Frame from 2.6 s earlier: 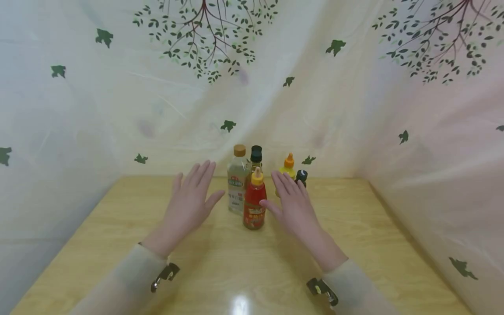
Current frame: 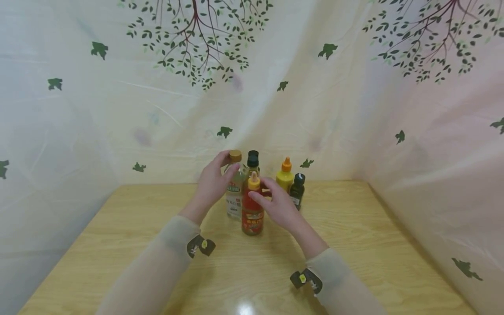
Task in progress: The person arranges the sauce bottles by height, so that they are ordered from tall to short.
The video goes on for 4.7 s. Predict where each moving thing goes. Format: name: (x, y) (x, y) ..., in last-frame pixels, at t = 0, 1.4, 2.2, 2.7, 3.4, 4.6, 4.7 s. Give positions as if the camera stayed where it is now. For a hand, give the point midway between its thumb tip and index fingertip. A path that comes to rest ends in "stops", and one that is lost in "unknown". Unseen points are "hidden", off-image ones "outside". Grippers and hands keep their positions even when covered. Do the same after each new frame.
clear vinegar bottle with gold cap: (234, 187) (200, 186) (179, 186) stops
red sauce squeeze bottle: (253, 208) (253, 208) (253, 208) (253, 208) (252, 210) (223, 194) (219, 193)
left hand: (239, 159) (197, 155) (174, 155) (170, 156) (171, 160) stops

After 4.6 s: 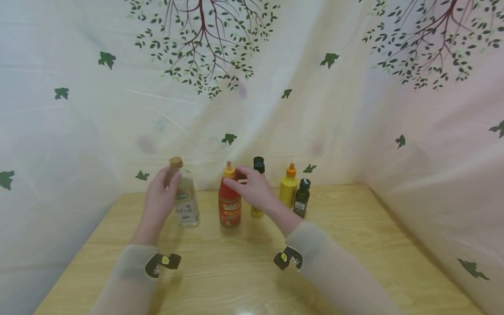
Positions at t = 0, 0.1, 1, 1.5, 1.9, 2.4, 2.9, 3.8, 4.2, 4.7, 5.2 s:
red sauce squeeze bottle: (230, 199) (227, 199) (211, 201) (208, 202) stops
golden oil bottle with green cap: (257, 192) (257, 192) (257, 192) (257, 192) (257, 192) (257, 192) (257, 192) (257, 192) (257, 192) (250, 196) (246, 197)
right hand: (226, 176) (222, 177) (204, 179) (201, 180) (201, 180) (202, 179) (213, 169) (256, 154) (259, 161) (255, 168) (255, 168)

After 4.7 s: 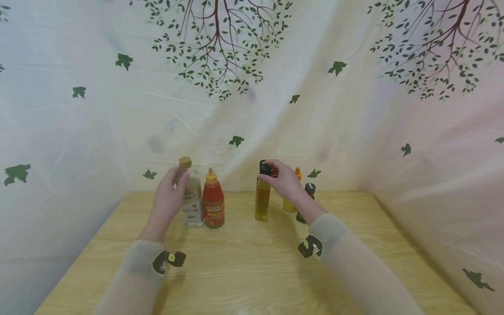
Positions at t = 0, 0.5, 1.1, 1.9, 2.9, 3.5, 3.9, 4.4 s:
golden oil bottle with green cap: (262, 193) (262, 194) (262, 193) (248, 192) (231, 200) stops
right hand: (262, 170) (262, 170) (260, 170) (248, 168) (229, 176) stops

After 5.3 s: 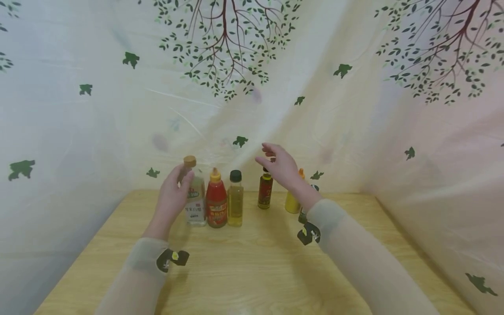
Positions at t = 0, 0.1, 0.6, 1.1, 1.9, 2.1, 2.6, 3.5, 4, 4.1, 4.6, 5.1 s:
red-labelled oil bottle with black cap: (265, 188) (265, 188) (265, 188) (266, 186) (266, 188) (264, 188) (260, 196) (253, 204) stops
right hand: (260, 151) (264, 150) (267, 159) (266, 163) (267, 166) (266, 166) (261, 175) (253, 184) (252, 185) (252, 185) (251, 184) (264, 175)

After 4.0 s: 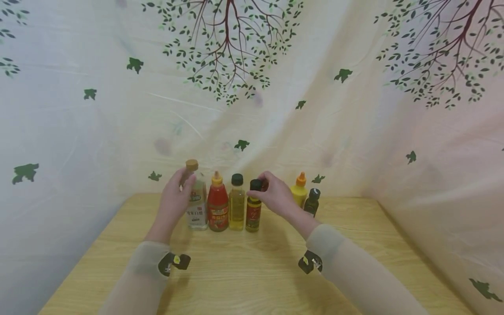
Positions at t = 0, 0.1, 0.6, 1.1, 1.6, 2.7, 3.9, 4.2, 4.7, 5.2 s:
small dark green bottle: (311, 205) (311, 205) (311, 205) (311, 205) (311, 205) (311, 205) (304, 206) (297, 204) (284, 207) (276, 210)
right hand: (253, 188) (253, 188) (252, 187) (265, 178) (292, 172) (311, 189) (304, 191) (297, 190) (283, 192) (274, 196)

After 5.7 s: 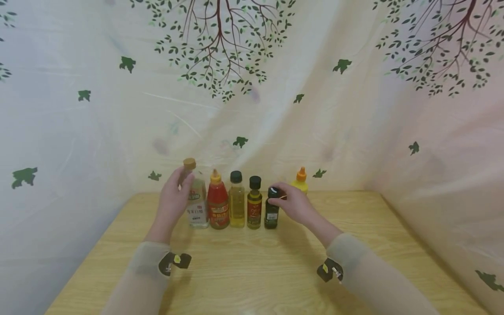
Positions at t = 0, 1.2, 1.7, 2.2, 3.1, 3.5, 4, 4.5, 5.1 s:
yellow mustard bottle with orange cap: (300, 186) (300, 186) (300, 186) (300, 186) (294, 191) (296, 197) (291, 207) stops
right hand: (270, 194) (286, 177) (303, 171) (302, 172) (299, 176) (300, 183) (294, 191) (290, 193) (290, 194)

